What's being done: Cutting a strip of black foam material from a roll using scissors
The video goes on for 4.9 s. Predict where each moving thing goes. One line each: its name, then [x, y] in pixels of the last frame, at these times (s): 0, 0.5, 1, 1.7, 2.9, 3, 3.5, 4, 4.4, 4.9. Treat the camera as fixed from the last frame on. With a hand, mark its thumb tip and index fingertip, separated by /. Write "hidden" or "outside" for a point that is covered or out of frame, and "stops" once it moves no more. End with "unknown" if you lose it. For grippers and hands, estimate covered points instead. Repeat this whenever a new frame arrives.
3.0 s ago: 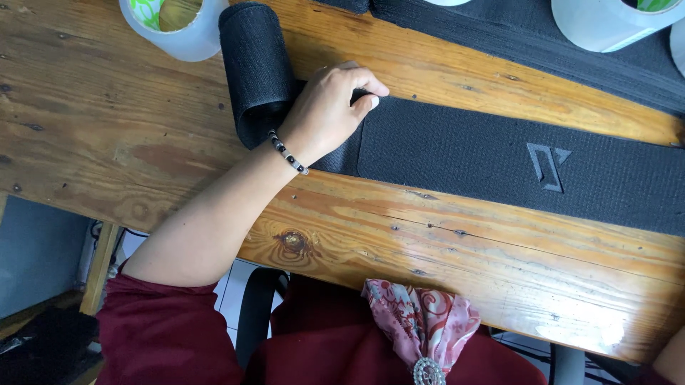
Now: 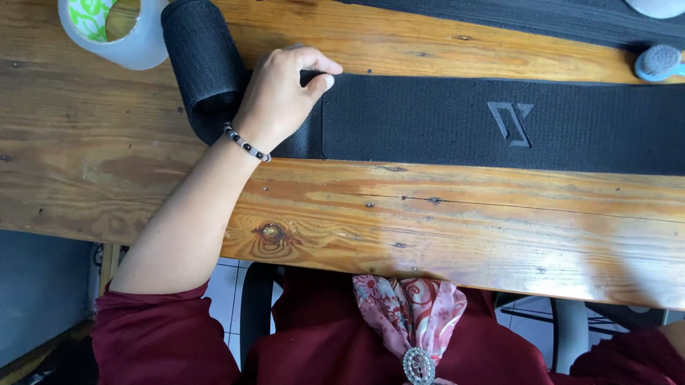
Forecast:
black-handled scissors: hidden [655, 73] outside outside outside stops
roll of black foam: [205, 68] [212, 58] [212, 45] [213, 46] [206, 54] [205, 55] [204, 56] [209, 54] [214, 50] [217, 45]
left hand: [328, 78]/[339, 74] [331, 70]/[342, 65] [330, 62]/[340, 58] [331, 65]/[341, 61] [324, 72]/[335, 62] [323, 73]/[335, 65] [322, 73]/[333, 69] [326, 72]/[338, 66] [331, 71]/[343, 66] [332, 68]/[342, 64]

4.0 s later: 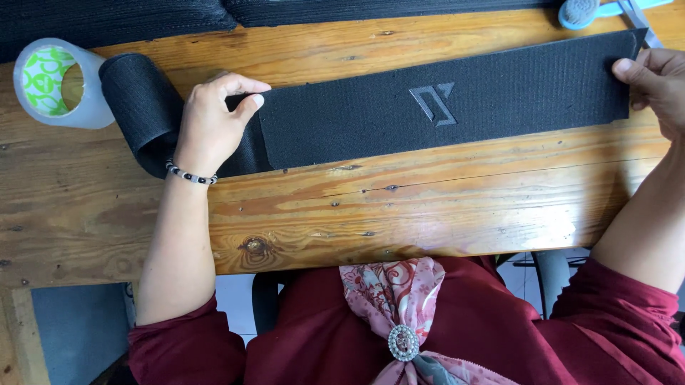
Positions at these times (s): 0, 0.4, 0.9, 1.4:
right hand: [618, 62]/[636, 86] [620, 61]/[644, 85] [620, 65]/[623, 83] [621, 65]/[623, 84]

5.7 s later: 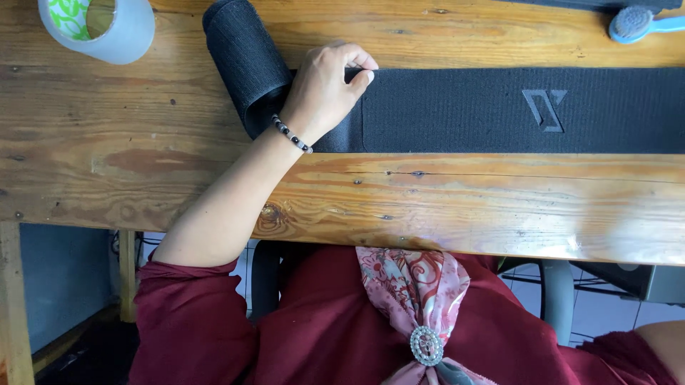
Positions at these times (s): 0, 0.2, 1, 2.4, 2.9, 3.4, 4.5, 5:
black-handled scissors: hidden hidden [471, 51] [464, 50] [457, 55] [465, 57] [473, 59] [475, 56]
roll of black foam: [248, 64] [248, 61] [275, 66] [279, 67] [274, 74] [256, 78] [273, 65] [278, 69]
black strip with logo: [544, 110] [544, 110] [568, 98] [575, 99] [583, 91] [600, 78] stops
left hand: [369, 73]/[373, 71] [369, 69]/[373, 66] [396, 69]/[400, 67] [397, 75]/[403, 43] [393, 79]/[403, 55] [364, 70]/[381, 61] [403, 69]/[411, 65] [412, 69]/[418, 58]

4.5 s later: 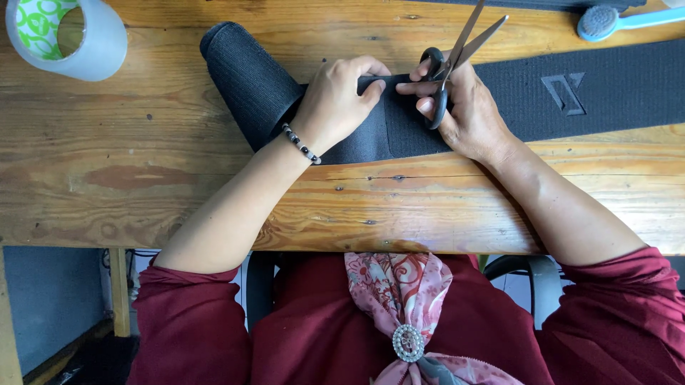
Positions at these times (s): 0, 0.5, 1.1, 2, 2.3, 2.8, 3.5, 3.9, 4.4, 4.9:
black-handled scissors: [446, 72] [448, 69] [446, 70] [448, 67] [454, 61] [455, 64] [445, 79] [437, 85] [436, 78] [448, 75]
roll of black foam: [252, 83] [256, 87] [255, 83] [256, 80] [255, 77] [257, 78] [256, 77] [258, 79] [261, 72] [263, 71]
left hand: [381, 82]/[388, 77] [390, 82]/[395, 71] [390, 80]/[398, 64] [395, 74]/[393, 79] [395, 71]/[391, 74] [397, 71]/[393, 71] [394, 68]/[394, 70] [394, 66]/[394, 71] [398, 60]/[397, 63] [401, 60]/[401, 64]
right hand: [421, 103]/[403, 86] [424, 103]/[405, 85] [422, 102]/[403, 83] [424, 100]/[405, 82] [429, 98]/[406, 78] [429, 98]/[408, 79] [417, 116]/[422, 81] [411, 123]/[419, 89] [413, 116]/[413, 85] [422, 115]/[430, 76]

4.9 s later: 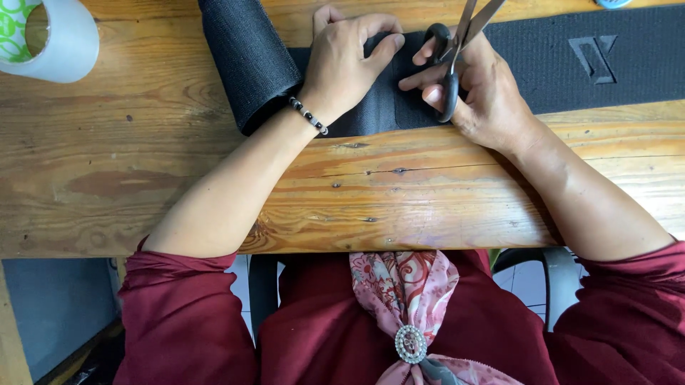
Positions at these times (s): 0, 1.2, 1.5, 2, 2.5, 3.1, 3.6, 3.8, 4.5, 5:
black-handled scissors: [456, 47] [449, 197] [433, 191] [420, 166] [419, 162] [434, 187] [496, 45] [486, 26] [478, 24] [477, 21]
right hand: [427, 96]/[435, 50] [463, 218]/[436, 242] [444, 209]/[435, 263] [430, 186]/[399, 200] [425, 180]/[397, 195] [442, 206]/[426, 221] [501, 81]/[466, 60] [478, 76]/[459, 48] [464, 65]/[450, 45] [463, 64]/[449, 45]

